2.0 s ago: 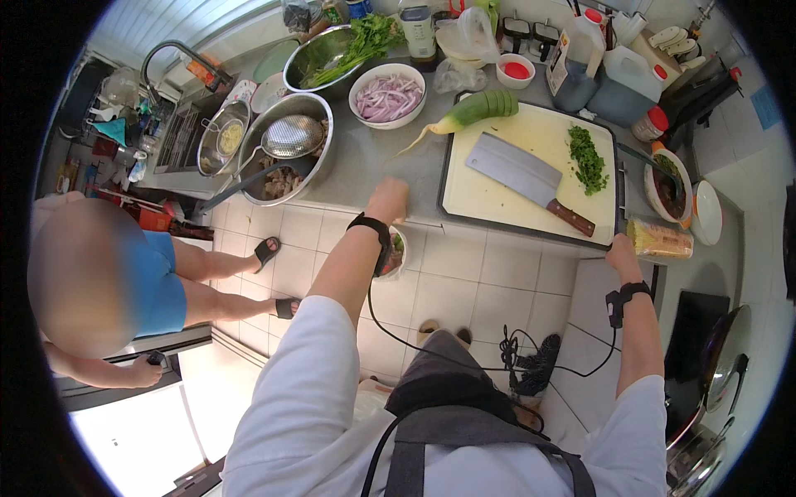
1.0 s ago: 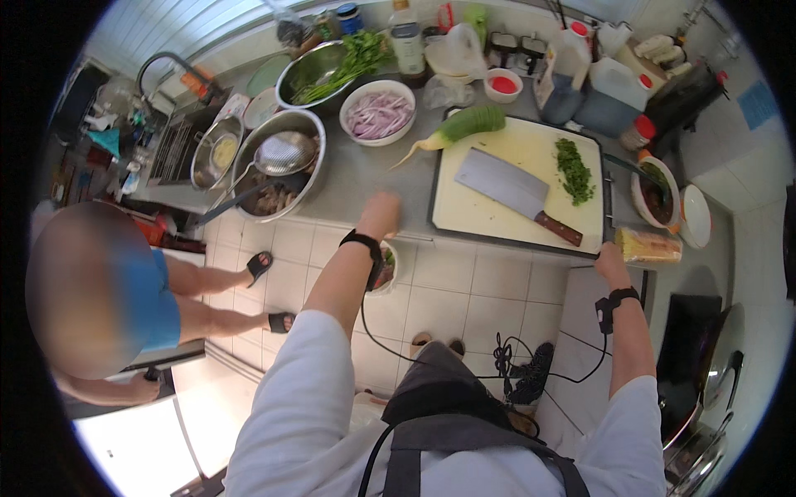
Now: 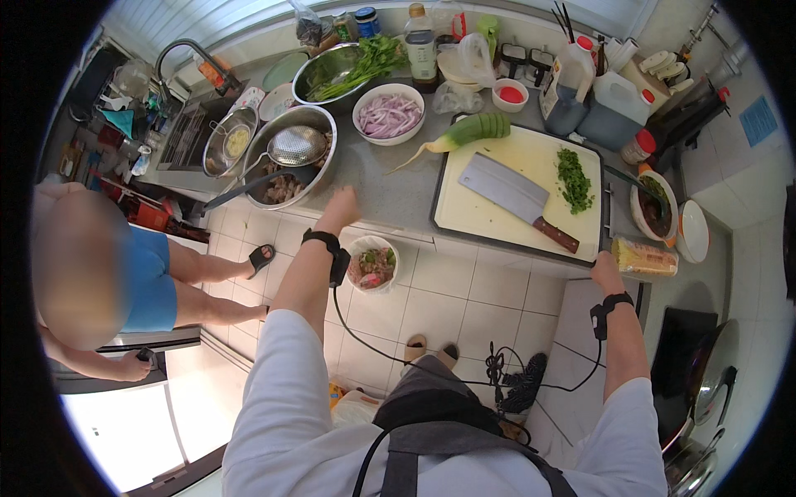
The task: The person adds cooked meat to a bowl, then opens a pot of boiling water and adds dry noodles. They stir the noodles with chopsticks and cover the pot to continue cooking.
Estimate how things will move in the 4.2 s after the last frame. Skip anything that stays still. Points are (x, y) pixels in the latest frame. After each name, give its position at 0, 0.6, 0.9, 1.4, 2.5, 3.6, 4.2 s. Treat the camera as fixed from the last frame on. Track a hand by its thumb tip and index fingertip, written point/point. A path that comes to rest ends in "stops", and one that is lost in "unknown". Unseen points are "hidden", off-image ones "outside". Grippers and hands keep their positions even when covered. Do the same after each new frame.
left hand: (357, 212)/(354, 197) (371, 230)/(370, 212) (370, 228)/(371, 213) (370, 226)/(373, 213) (364, 227)/(363, 209) stops

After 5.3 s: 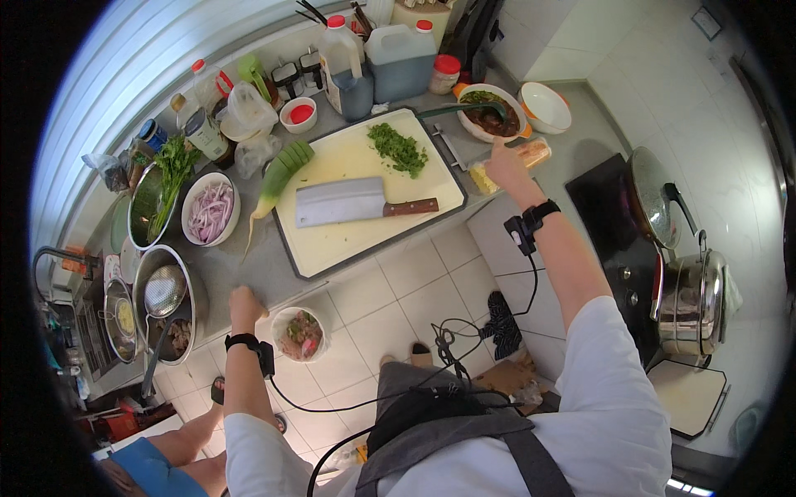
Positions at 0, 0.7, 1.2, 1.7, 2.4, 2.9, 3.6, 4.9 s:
right hand: (492, 161)/(496, 155) (470, 204)/(472, 199) (469, 204)/(471, 201) (468, 206)/(471, 201) (469, 206)/(470, 201) (469, 206)/(471, 204) (474, 204)/(476, 196) (481, 201)/(481, 194)

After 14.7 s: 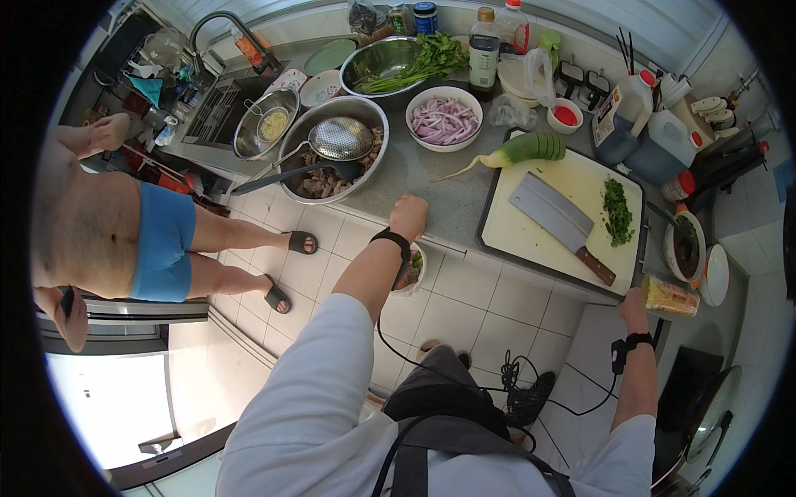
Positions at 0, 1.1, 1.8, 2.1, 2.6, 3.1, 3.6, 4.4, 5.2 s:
dark gray serving spoon: (292, 173) (292, 173) (292, 173) (292, 173) (292, 173) (292, 173) (293, 174) (300, 175) (307, 188)
left hand: (408, 232)/(410, 216) (408, 230)/(411, 216) (410, 232)/(413, 218) (413, 233)/(410, 217) (418, 223)/(420, 215) (404, 238)/(407, 226) (297, 181)/(298, 175) (278, 182)/(281, 177) (284, 222)/(287, 208)
right hand: (623, 305)/(627, 301) (624, 303)/(627, 300) (624, 303)/(627, 301) (621, 305)/(630, 297) (615, 319)/(622, 315) (548, 309)/(549, 305) (518, 294)/(522, 290) (487, 270)/(492, 267) (313, 208)/(307, 194)

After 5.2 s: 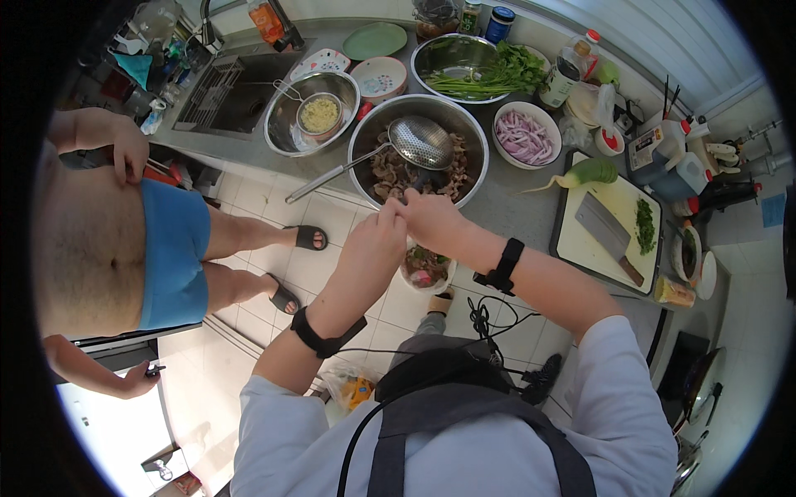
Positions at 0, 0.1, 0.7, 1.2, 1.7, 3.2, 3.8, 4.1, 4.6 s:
dark gray serving spoon: (408, 203) (406, 205) (429, 221) (445, 193) (468, 183) hidden (490, 178) (455, 194) (419, 212)
left hand: (386, 243)/(392, 227) (382, 250)/(390, 231) (369, 232)/(361, 218) (386, 218)/(357, 189) (394, 221)/(360, 180) (393, 231)/(352, 186) (394, 228)/(354, 185) stops
right hand: (405, 222)/(396, 206) (398, 225)/(391, 212) (432, 234)/(424, 226) (439, 199)/(446, 192) (473, 180)/(479, 182) unknown

